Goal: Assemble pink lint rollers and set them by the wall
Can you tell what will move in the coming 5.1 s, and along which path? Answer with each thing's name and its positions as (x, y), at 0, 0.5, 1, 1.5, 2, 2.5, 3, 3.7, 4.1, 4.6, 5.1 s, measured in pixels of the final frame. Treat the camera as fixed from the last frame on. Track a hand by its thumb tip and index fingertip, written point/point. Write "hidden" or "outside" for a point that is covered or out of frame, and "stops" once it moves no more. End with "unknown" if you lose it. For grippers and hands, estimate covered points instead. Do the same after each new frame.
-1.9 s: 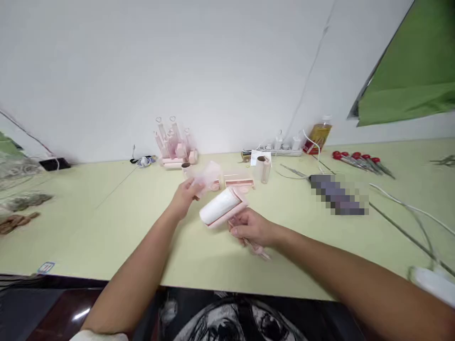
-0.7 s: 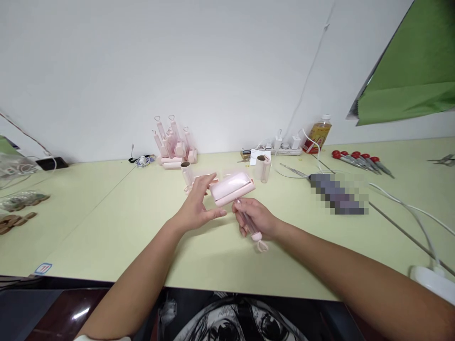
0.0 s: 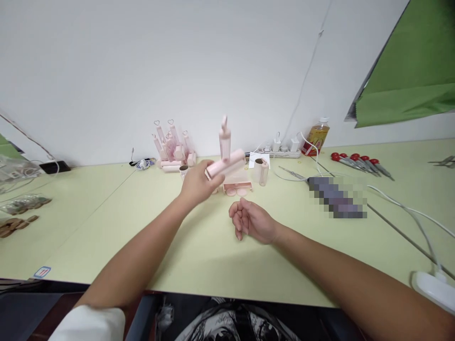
pink lint roller with heart-tipped handle: (225, 160) (224, 148) (231, 150) (229, 148) stops
translucent pink roller cover: (227, 170) (227, 155) (235, 157) (232, 155) stops
white adhesive paper roll: (258, 170) (258, 170) (258, 170) (258, 170) (258, 170) (258, 170) (258, 170) (258, 170) (258, 168) (249, 149) (263, 177)
left hand: (222, 176)/(216, 166) (227, 159)/(220, 158) (233, 161)/(226, 156) (226, 157)/(221, 148) (226, 158)/(219, 147) (226, 166)/(226, 166) (228, 206)/(231, 205) (242, 175)/(248, 169) (254, 168)/(258, 166) (237, 148)/(236, 151) (244, 203)/(242, 193)
right hand: (239, 197)/(232, 217) (225, 223)/(226, 230) (224, 225)/(226, 230) (225, 224)/(226, 229) (225, 225)/(226, 229) (224, 227)/(226, 230) (232, 208)/(234, 214) (264, 180)/(270, 173) (259, 183)/(258, 181) (255, 181)/(266, 170) (263, 174)/(269, 170)

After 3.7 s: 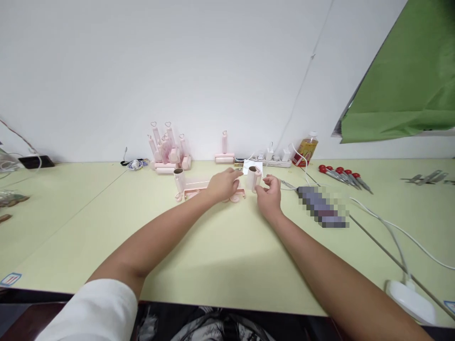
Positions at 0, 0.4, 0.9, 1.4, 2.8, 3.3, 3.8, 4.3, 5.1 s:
white adhesive paper roll: (252, 177) (252, 176) (244, 157) (257, 185) (236, 217) (236, 216) (235, 216) (235, 215) (244, 214)
round pink end cap: hidden hidden hidden hidden (223, 200) (229, 203) (228, 202) (227, 202) (242, 197)
left hand: (236, 181)/(242, 176) (249, 175)/(252, 174) (233, 155)/(232, 158) (237, 209)/(235, 200) (225, 198)/(225, 199) (241, 210)/(237, 201) (242, 211)/(239, 202) (239, 210)/(233, 191) (227, 208)/(229, 200)
right hand: (257, 187)/(263, 182) (252, 190)/(251, 188) (249, 188)/(260, 178) (257, 183)/(262, 179) (228, 217)/(226, 211) (229, 219)/(228, 215) (229, 220)/(228, 218) (228, 213)/(225, 209) (238, 199)/(238, 193)

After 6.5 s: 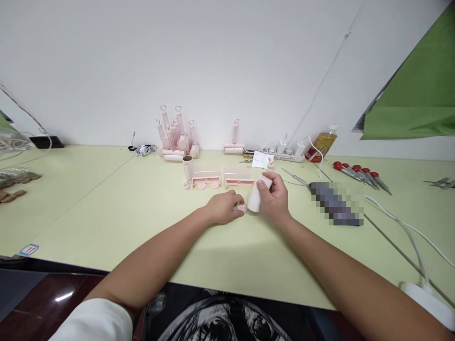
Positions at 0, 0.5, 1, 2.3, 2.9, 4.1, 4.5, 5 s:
white adhesive paper roll: (258, 194) (248, 197) (246, 198) (244, 196) (243, 197) (244, 196) stops
left hand: (243, 213)/(243, 205) (244, 217)/(242, 202) (244, 218)/(242, 202) (245, 215)/(240, 205) (246, 214)/(243, 205) (230, 207)/(235, 198) (228, 195)/(228, 194) (229, 197)/(237, 185)
right hand: (258, 181)/(262, 176) (244, 193)/(248, 182) (243, 194)/(246, 183) (238, 201)/(239, 185) (236, 203)/(238, 194) (236, 201)/(238, 192) (236, 199)/(240, 191) (238, 196)/(240, 187)

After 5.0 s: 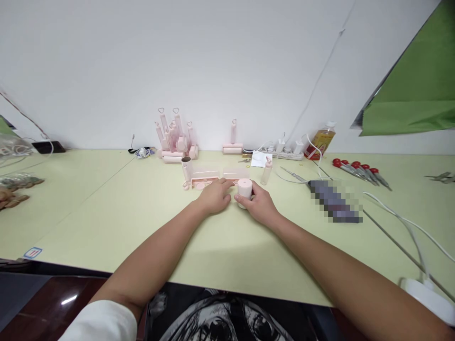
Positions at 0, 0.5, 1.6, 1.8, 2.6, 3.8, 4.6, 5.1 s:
pink roller holder frame: (234, 182) (234, 182) (234, 185) (236, 185) (236, 199) (241, 206) stops
left hand: (228, 196)/(236, 185) (225, 194)/(233, 184) (231, 197)/(231, 182) (234, 194)/(235, 182) (235, 184)/(235, 184) (233, 187)/(233, 193) (234, 183)/(237, 194) (234, 184)/(232, 196)
right hand: (237, 196)/(239, 187) (239, 192)/(243, 187) (245, 187)/(257, 172) (250, 182)/(254, 180) (238, 202)/(246, 175) (242, 198)/(241, 179) (244, 202)/(231, 186) (243, 203)/(230, 189)

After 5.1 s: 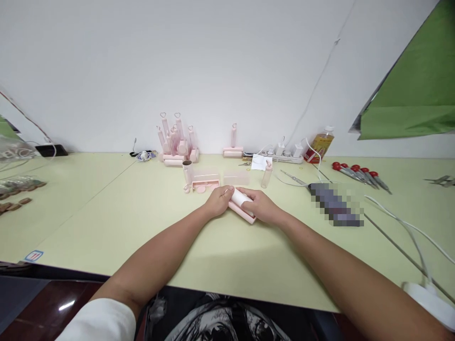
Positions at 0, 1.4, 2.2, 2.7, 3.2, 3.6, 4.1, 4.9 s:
white adhesive paper roll: (241, 200) (237, 201) (237, 199) (247, 191) (226, 208) (227, 211) stops
pink roller holder frame: (242, 210) (236, 209) (237, 207) (243, 196) (234, 211) (233, 216) stops
translucent pink roller handle: (267, 175) (267, 175) (267, 175) (267, 175) (267, 175) (267, 174) (248, 183) (248, 187)
left hand: (234, 187)/(233, 199) (224, 178)/(233, 194) (222, 176)/(234, 191) (238, 188)/(239, 185) (238, 194)/(236, 193) (238, 198)/(235, 196) (236, 189)/(225, 168) (234, 184)/(232, 186)
right hand: (244, 206)/(231, 192) (242, 210)/(228, 189) (239, 202)/(232, 191) (248, 188)/(240, 193) (262, 183)/(260, 178) (256, 191)/(258, 176) (246, 198)/(238, 187) (253, 185)/(259, 181)

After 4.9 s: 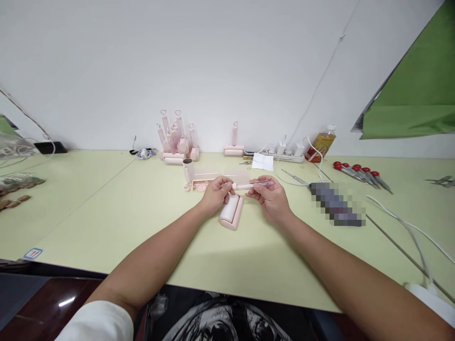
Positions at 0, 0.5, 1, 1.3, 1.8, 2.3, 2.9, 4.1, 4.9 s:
white adhesive paper roll: (229, 209) (229, 209) (229, 209) (229, 209) (229, 209) (234, 202) (224, 185) (229, 190) (231, 189)
pink roller holder frame: (236, 214) (236, 214) (236, 214) (236, 214) (236, 214) (239, 209) (230, 191) (235, 197) (234, 194)
translucent pink roller handle: (250, 186) (256, 191) (255, 192) (256, 193) (258, 195) (264, 184) (238, 198) (241, 204) (247, 200)
left hand: (235, 183)/(232, 185) (242, 188)/(237, 189) (241, 185)/(240, 188) (243, 186)/(240, 190) (243, 191)/(243, 191) (244, 217)/(232, 192) (229, 189)/(232, 182) (237, 199)/(237, 189) (241, 180)/(241, 168)
right hand: (254, 184)/(260, 180) (259, 182)/(255, 187) (260, 184)/(251, 187) (258, 187)/(250, 188) (257, 190)/(250, 191) (249, 191)/(257, 196) (236, 204)/(234, 201) (238, 204)/(244, 214) (237, 200)/(243, 210)

